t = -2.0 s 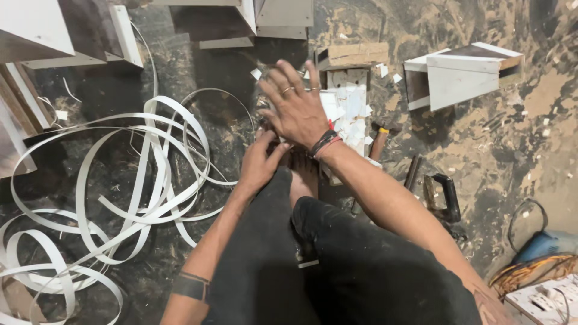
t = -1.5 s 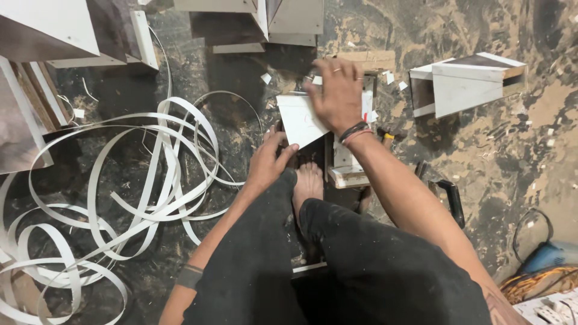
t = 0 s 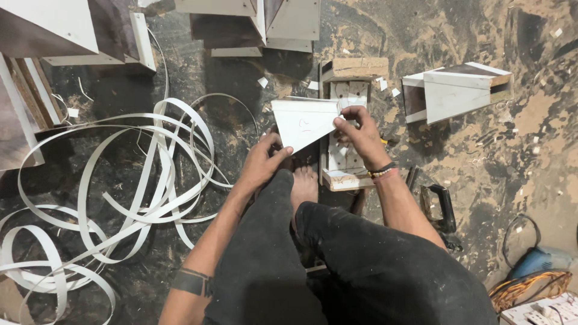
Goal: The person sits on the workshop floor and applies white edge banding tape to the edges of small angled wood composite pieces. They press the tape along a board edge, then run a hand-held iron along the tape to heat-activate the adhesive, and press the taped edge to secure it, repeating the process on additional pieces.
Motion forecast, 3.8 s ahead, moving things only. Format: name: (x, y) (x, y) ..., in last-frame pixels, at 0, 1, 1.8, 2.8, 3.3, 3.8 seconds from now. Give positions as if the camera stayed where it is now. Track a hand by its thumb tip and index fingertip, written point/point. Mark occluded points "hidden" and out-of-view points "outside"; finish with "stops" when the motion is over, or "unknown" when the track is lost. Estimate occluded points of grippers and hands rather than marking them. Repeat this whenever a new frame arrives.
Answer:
white and brown tapered wooden box: (303, 122) (306, 121) (307, 121) (316, 140) (545, 87) (492, 86)
left hand: (290, 150)/(281, 148) (292, 147)/(282, 146) (293, 147)/(284, 145) (279, 125)/(290, 123) (302, 149)/(308, 147) (300, 152)/(304, 149)
right hand: (338, 122)/(343, 114) (343, 119)/(344, 119) (366, 116)/(367, 113) (335, 145)/(346, 126) (522, 114)/(572, 107) (510, 98)/(554, 89)

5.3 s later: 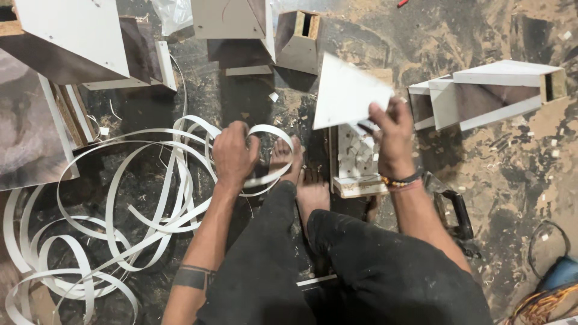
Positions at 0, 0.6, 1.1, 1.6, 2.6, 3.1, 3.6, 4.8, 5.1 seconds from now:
white and brown tapered wooden box: (350, 95) (319, 130) (314, 132) (314, 132) (319, 137) (321, 137) (325, 135) (326, 136) (317, 138)
long white edge banding tape: (149, 199) (151, 206) (150, 199) (148, 200) (169, 192) (159, 198) (156, 201) (147, 198) (142, 202)
black-handled clothes iron: (452, 215) (452, 215) (452, 215) (452, 215) (452, 215) (452, 215) (444, 212) (372, 134) (354, 131)
left hand: (253, 135)/(246, 133) (253, 131)/(238, 105) (241, 128)/(243, 113) (270, 143)/(286, 107) (312, 125)/(315, 113) (314, 123)/(317, 117) (315, 120)/(317, 115) (322, 119)/(325, 112) (303, 118)/(303, 111)
right hand: (373, 107)/(379, 98) (340, 141)/(357, 124) (352, 161)/(347, 160) (336, 121)/(337, 115) (340, 123)/(339, 116) (397, 133)/(396, 128) (455, 196)/(459, 198) (369, 125)/(390, 122) (352, 121)/(374, 118)

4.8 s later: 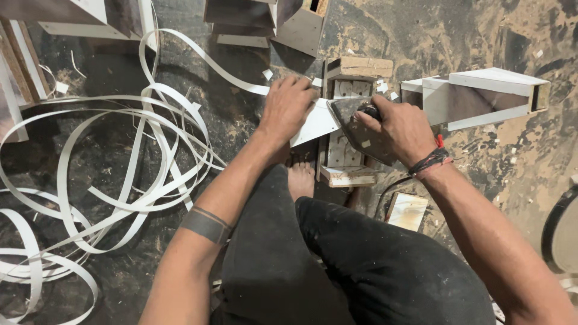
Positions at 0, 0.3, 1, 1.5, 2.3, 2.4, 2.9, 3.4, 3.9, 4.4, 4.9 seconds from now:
white and brown tapered wooden box: (312, 122) (303, 123) (303, 123) (303, 123) hidden hidden hidden hidden (299, 122) (311, 121) (304, 121)
long white edge banding tape: (113, 172) (107, 176) (102, 179) (101, 183) (100, 186) (98, 186) (99, 186) (113, 173) stops
black-handled clothes iron: (366, 125) (350, 119) (324, 118) (316, 122) (310, 124) (309, 125) (310, 125) (310, 125) (327, 126) (395, 155) (409, 200)
left hand: (312, 104)/(315, 97) (292, 101)/(292, 93) (282, 93)/(279, 89) (285, 93)/(281, 88) (289, 89)/(284, 87) (289, 89)/(283, 88) (284, 102)/(285, 98) (260, 117)/(263, 93) (292, 102)/(290, 89) (286, 103)/(285, 86) (285, 106)/(287, 93)
right hand: (359, 115)/(380, 114) (344, 109)/(365, 108) (317, 109)/(339, 103) (310, 101)/(335, 103) (305, 97)/(332, 104) (305, 97)/(330, 103) (305, 96)/(330, 103) (303, 99)/(330, 102) (320, 103)/(347, 104) (392, 136)/(406, 138) (407, 186)/(414, 185)

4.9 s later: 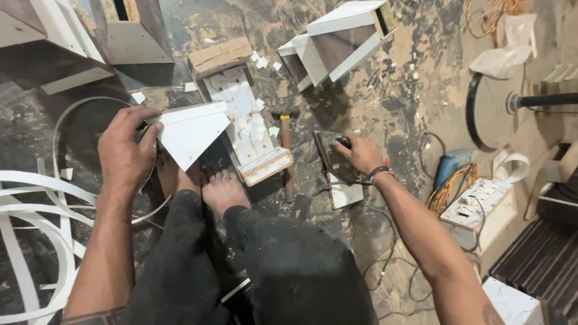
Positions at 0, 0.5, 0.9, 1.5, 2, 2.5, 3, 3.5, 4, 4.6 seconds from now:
white and brown tapered wooden box: (191, 132) (190, 133) (188, 136) (189, 143) (195, 131) (190, 145) (196, 138) (200, 135) (196, 136) (193, 134)
left hand: (160, 126)/(155, 111) (163, 125)/(158, 114) (164, 124)/(162, 115) (165, 124)/(160, 114) (160, 117)/(161, 111) (163, 126)/(160, 122) (163, 124)/(163, 120) (165, 121)/(165, 115) (167, 119)/(166, 112) (130, 139)/(123, 126)
right hand: (333, 142)/(341, 137) (220, 121)/(218, 103) (195, 120)/(191, 110) (136, 98)/(157, 103) (171, 84)/(192, 98) (137, 106)/(161, 110) (182, 64)/(196, 97) (234, 106)/(234, 111) (228, 112)/(239, 117) (218, 102)/(226, 102)

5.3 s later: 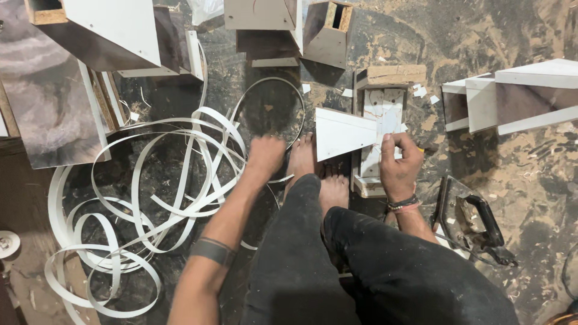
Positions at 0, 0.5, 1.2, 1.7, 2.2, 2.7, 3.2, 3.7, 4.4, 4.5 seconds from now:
long white edge banding tape: (163, 185) (165, 185) (175, 183) (177, 181) (178, 182) (175, 183) (171, 183) (169, 185) stops
black-handled clothes iron: (471, 217) (471, 217) (471, 217) (471, 217) (471, 217) (470, 212) (428, 162) (402, 153) (360, 160) (360, 160)
left hand: (279, 150)/(279, 144) (332, 164)/(328, 161) (327, 164)/(329, 149) (327, 162)/(338, 146) (337, 159)/(338, 149) (341, 157)/(341, 149) (343, 157)/(342, 148) (344, 158)/(343, 149) (328, 165)/(320, 149) (330, 165)/(323, 150)
right hand: (387, 136)/(387, 145) (337, 163)/(336, 158) (381, 143)/(384, 145) (380, 138)/(385, 140) (420, 150)/(423, 146) (478, 211)/(486, 213) (435, 171)/(450, 164) (400, 159)/(421, 149) (351, 163)/(377, 152) (351, 163)/(377, 151)

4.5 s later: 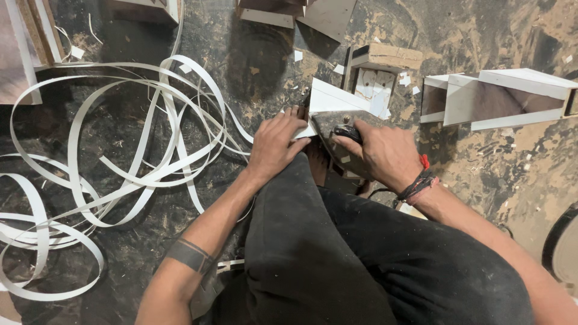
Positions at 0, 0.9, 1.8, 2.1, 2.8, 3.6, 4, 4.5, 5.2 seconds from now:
long white edge banding tape: (117, 146) (121, 145) (115, 148) (115, 148) (118, 149) (147, 141) stops
black-handled clothes iron: (346, 138) (343, 137) (332, 141) (333, 141) (333, 141) (376, 143) (433, 188) (433, 210) (433, 210)
left hand: (309, 142)/(304, 126) (307, 140)/(302, 131) (301, 133)/(297, 133) (302, 132)/(300, 133) (284, 153)/(282, 144) (308, 139)/(304, 131) (301, 139)/(297, 128) (302, 138)/(301, 125) (307, 138)/(305, 122)
right hand: (337, 141)/(361, 132) (338, 134)/(361, 129) (325, 130)/(350, 132) (326, 128)/(349, 132) (323, 129)/(348, 131) (370, 140)/(392, 141) (432, 176)/(431, 186) (421, 176)/(429, 167) (363, 121)/(369, 118)

